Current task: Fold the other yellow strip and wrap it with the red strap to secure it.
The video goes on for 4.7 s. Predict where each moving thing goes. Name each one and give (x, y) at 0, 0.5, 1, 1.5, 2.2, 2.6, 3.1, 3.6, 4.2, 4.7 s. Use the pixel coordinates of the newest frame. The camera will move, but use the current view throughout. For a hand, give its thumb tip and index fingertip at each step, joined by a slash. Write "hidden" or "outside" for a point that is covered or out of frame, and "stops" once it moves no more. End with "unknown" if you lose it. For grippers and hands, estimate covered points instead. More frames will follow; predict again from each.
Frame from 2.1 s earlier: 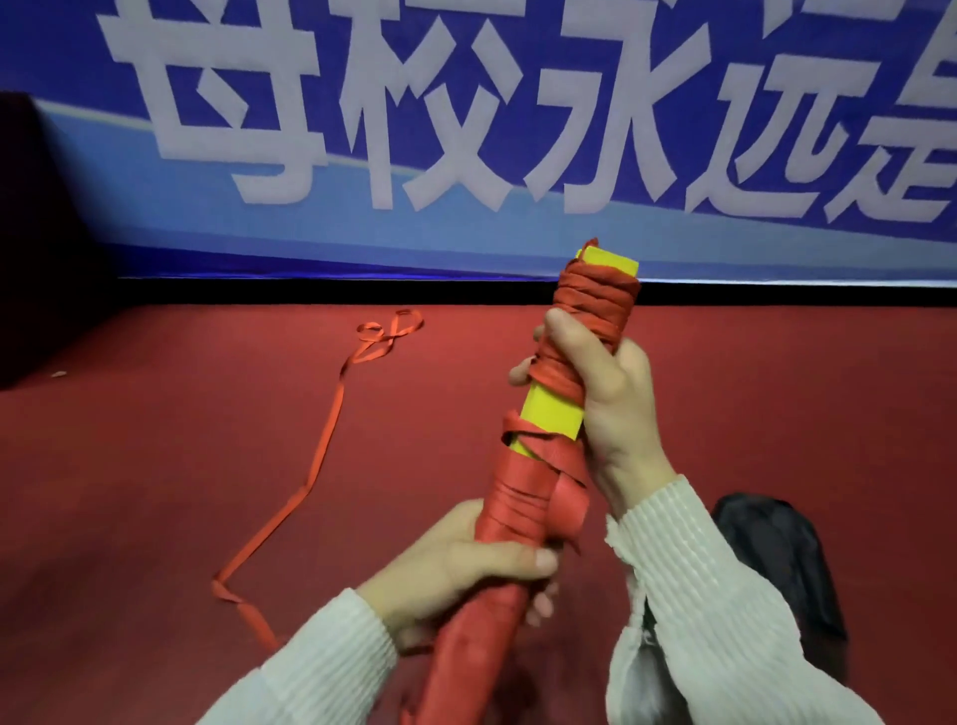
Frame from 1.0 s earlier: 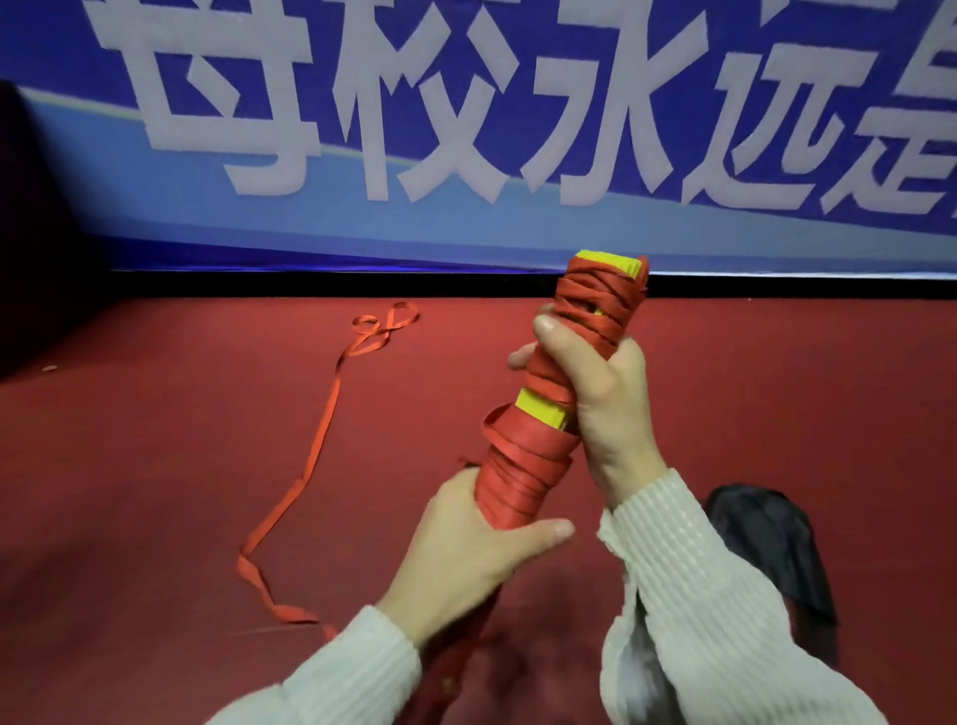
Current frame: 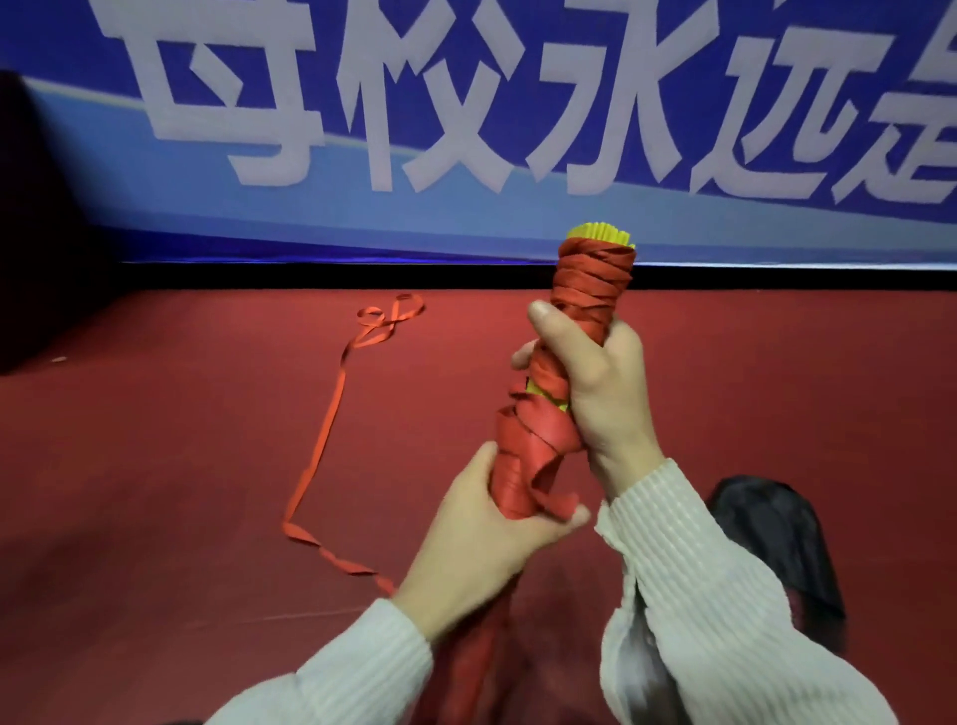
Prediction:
folded yellow strip bundle wrapped in red: (529, 463) (532, 463) (476, 450) (451, 447) (511, 447) (518, 452) (508, 453) (509, 462) (521, 459) (527, 451)
long red strap: (583, 306) (549, 374) (528, 379) (500, 364) (527, 355) (567, 310) (527, 373) (540, 382) (534, 373) (540, 384)
left hand: (582, 518)/(549, 481) (572, 543)/(566, 536) (542, 461)/(493, 472) (514, 437)/(479, 463) (556, 519)/(543, 493) (568, 506)/(541, 465) (547, 537)/(551, 510) (582, 525)/(550, 483) (578, 513)/(551, 487) (569, 538)/(568, 516)
right hand: (529, 315)/(531, 333) (519, 332)/(508, 339) (532, 320)/(529, 384) (521, 369)/(534, 359) (513, 304)/(501, 334) (507, 316)/(531, 335) (505, 326)/(503, 337) (518, 317)/(527, 318) (509, 313)/(522, 326) (513, 341)/(492, 329)

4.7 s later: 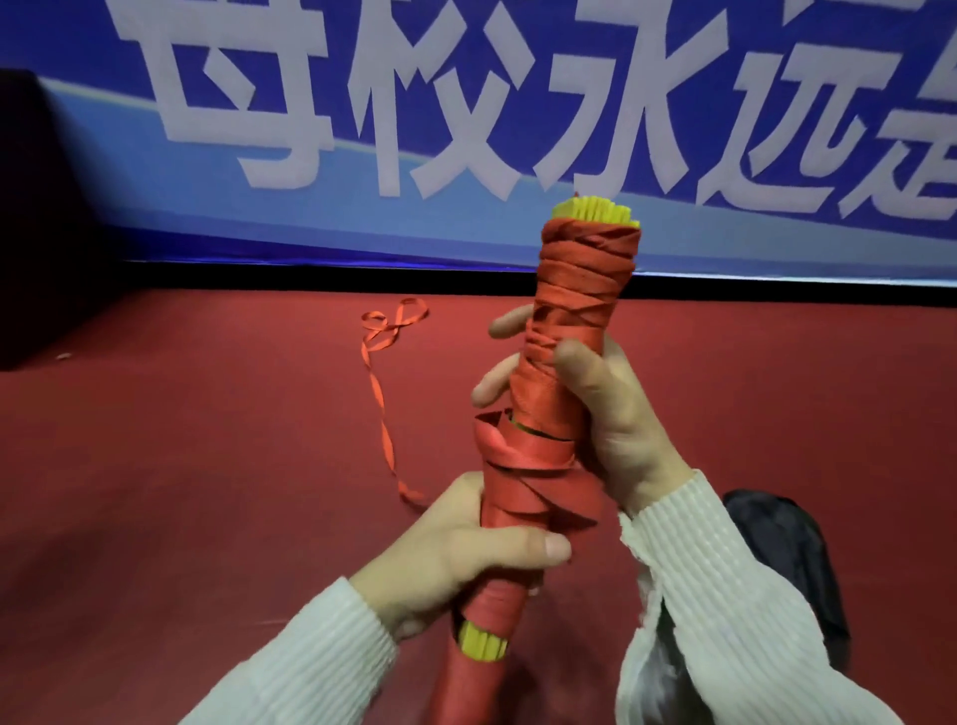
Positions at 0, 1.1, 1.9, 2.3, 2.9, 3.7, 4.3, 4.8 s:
folded yellow strip bundle wrapped in red: (531, 463) (463, 441) (440, 442) (438, 445) (437, 447) (435, 458) (436, 445) (482, 451)
long red strap: (546, 396) (475, 355) (453, 367) (461, 359) (468, 384) (458, 387) (492, 355) (482, 339)
left hand: (572, 553)/(570, 530) (512, 440)/(500, 420) (489, 449)/(483, 431) (482, 447)/(470, 423) (488, 444)/(469, 409) (476, 430)/(423, 402) (482, 416)/(419, 391) (464, 421)/(522, 426)
right hand: (520, 353)/(498, 340) (509, 364)/(500, 348) (485, 379)/(479, 375) (485, 358)/(497, 357) (464, 427)/(484, 404) (465, 409)/(451, 375) (530, 362)/(529, 372) (497, 345)/(495, 347)

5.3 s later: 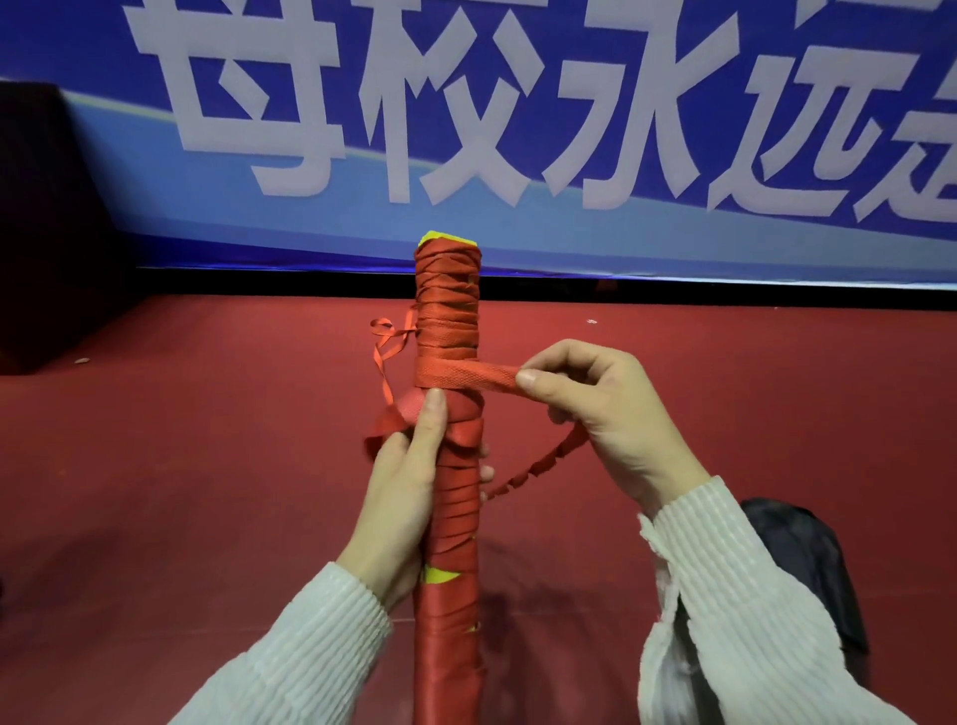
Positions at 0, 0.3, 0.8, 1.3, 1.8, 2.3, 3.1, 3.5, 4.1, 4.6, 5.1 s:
folded yellow strip bundle wrapped in red: (453, 475) (478, 457) (451, 455) (449, 454) (467, 454) (483, 455) (456, 456) (492, 436) (502, 447) (466, 428) (481, 440)
long red strap: (490, 377) (489, 393) (481, 400) (498, 389) (482, 378) (521, 358) (502, 364) (510, 332) (504, 336) (475, 343) (496, 346)
left hand: (443, 389)/(485, 433) (446, 385)/(530, 454) (497, 430)/(477, 425) (495, 427)/(463, 416) (474, 409)/(507, 406) (486, 465)/(530, 453) (457, 439)/(521, 440) (504, 445)/(552, 440) (492, 419)/(515, 409) (519, 455)/(513, 416) (460, 393)/(519, 429)
right hand: (517, 378)/(524, 381) (496, 405)/(477, 379) (500, 399)/(506, 431) (537, 406)/(552, 390) (505, 370)/(551, 400) (557, 348)/(609, 396) (536, 374)/(568, 399) (540, 336)/(495, 375) (525, 350)/(534, 385) (513, 339)/(527, 378) (520, 343)/(533, 357)

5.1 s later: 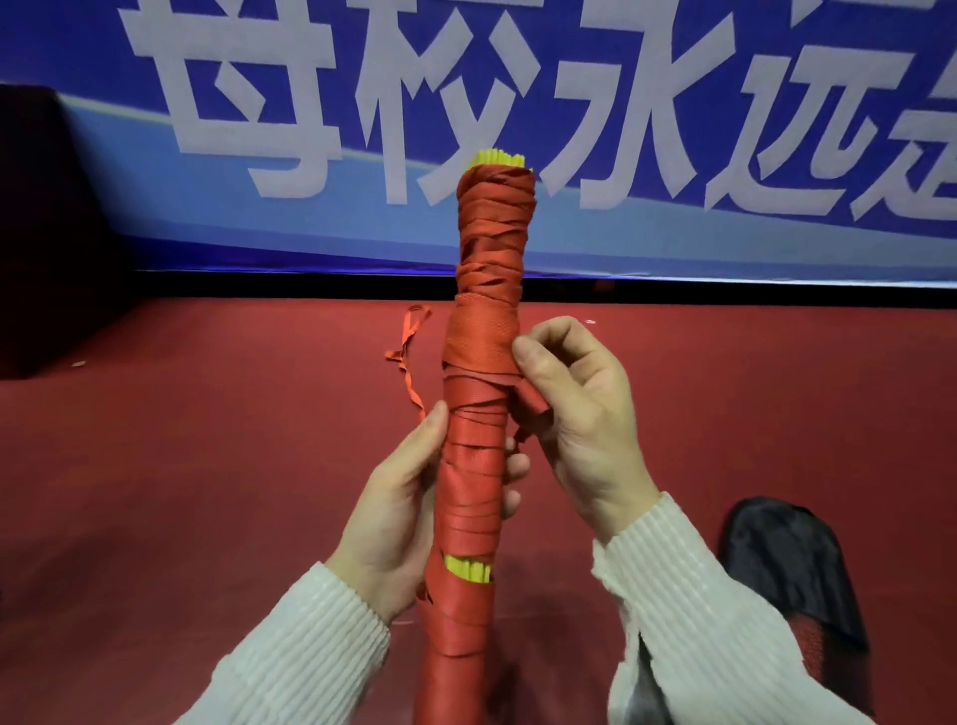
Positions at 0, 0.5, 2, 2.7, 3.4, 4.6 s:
folded yellow strip bundle wrapped in red: (476, 441) (451, 462) (450, 447) (388, 447) (444, 447) (457, 437)
long red strap: (490, 347) (465, 359) (483, 369) (477, 363) (454, 364) (486, 372)
left hand: (454, 395)/(514, 429) (476, 423)/(483, 392) (450, 390)/(475, 397) (405, 375)/(432, 376) (449, 398)/(463, 403) (433, 387)/(473, 410)
right hand: (514, 343)/(527, 357) (489, 361)/(498, 363) (510, 376)/(576, 395) (543, 390)/(578, 424) (487, 366)/(477, 367) (515, 369)/(544, 385)

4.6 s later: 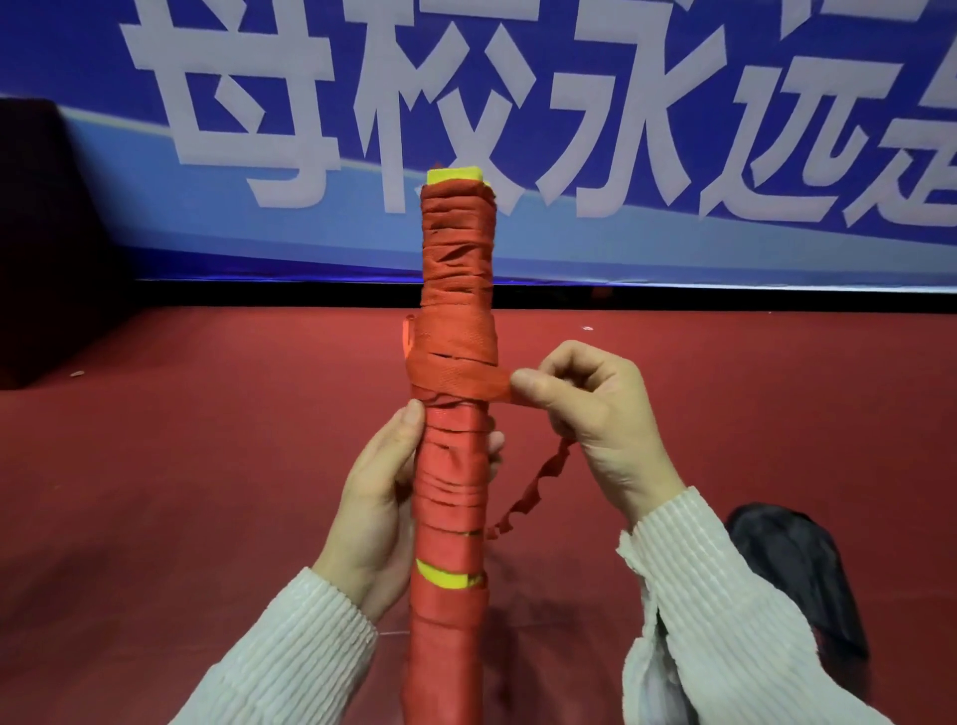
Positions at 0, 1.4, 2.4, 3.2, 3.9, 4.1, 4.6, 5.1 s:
folded yellow strip bundle wrapped in red: (453, 445) (333, 469) (368, 454) (414, 439) (481, 443) (468, 453) (464, 436) (487, 437)
long red strap: (481, 381) (422, 366) (424, 390) (429, 396) (471, 384) (452, 397) (468, 392) (486, 374)
left hand: (429, 397)/(470, 419) (255, 354)/(316, 347) (363, 370)/(379, 375) (447, 409)/(417, 412) (456, 394)/(516, 436) (543, 481)/(498, 444) (499, 464)/(498, 442) (536, 501)/(521, 477)
right hand: (510, 379)/(539, 394) (550, 388)/(630, 421) (564, 420)/(549, 401) (456, 400)/(468, 431) (468, 379)/(473, 368) (457, 395)/(468, 402) (476, 379)/(494, 354) (494, 366)/(511, 419)

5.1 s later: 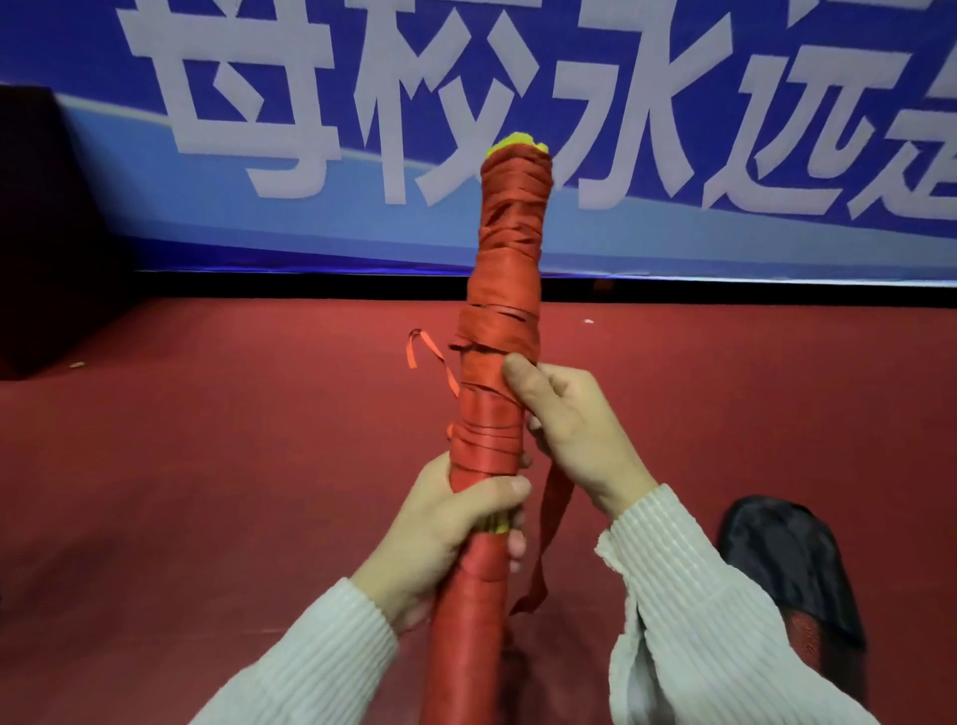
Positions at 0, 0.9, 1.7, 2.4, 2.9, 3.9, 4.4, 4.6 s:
folded yellow strip bundle wrapped in red: (490, 426) (547, 420) (574, 409) (607, 387) (577, 415) (564, 424) (588, 380) (549, 407)
long red strap: (490, 363) (581, 331) (641, 310) (687, 294) (642, 293) (631, 299) (657, 290) (614, 268)
left hand: (539, 490)/(524, 467) (576, 553)/(541, 508) (570, 539)/(528, 482) (565, 564)/(524, 494) (556, 581)/(561, 530) (559, 562)/(556, 531) (570, 552)/(532, 496) (552, 551)/(561, 524)
right hand: (499, 355)/(515, 408) (537, 339)/(540, 335) (579, 324)/(587, 332) (617, 311)/(634, 322) (599, 323)/(597, 336) (565, 347)/(570, 360) (562, 344)/(569, 373) (534, 348)/(550, 357)

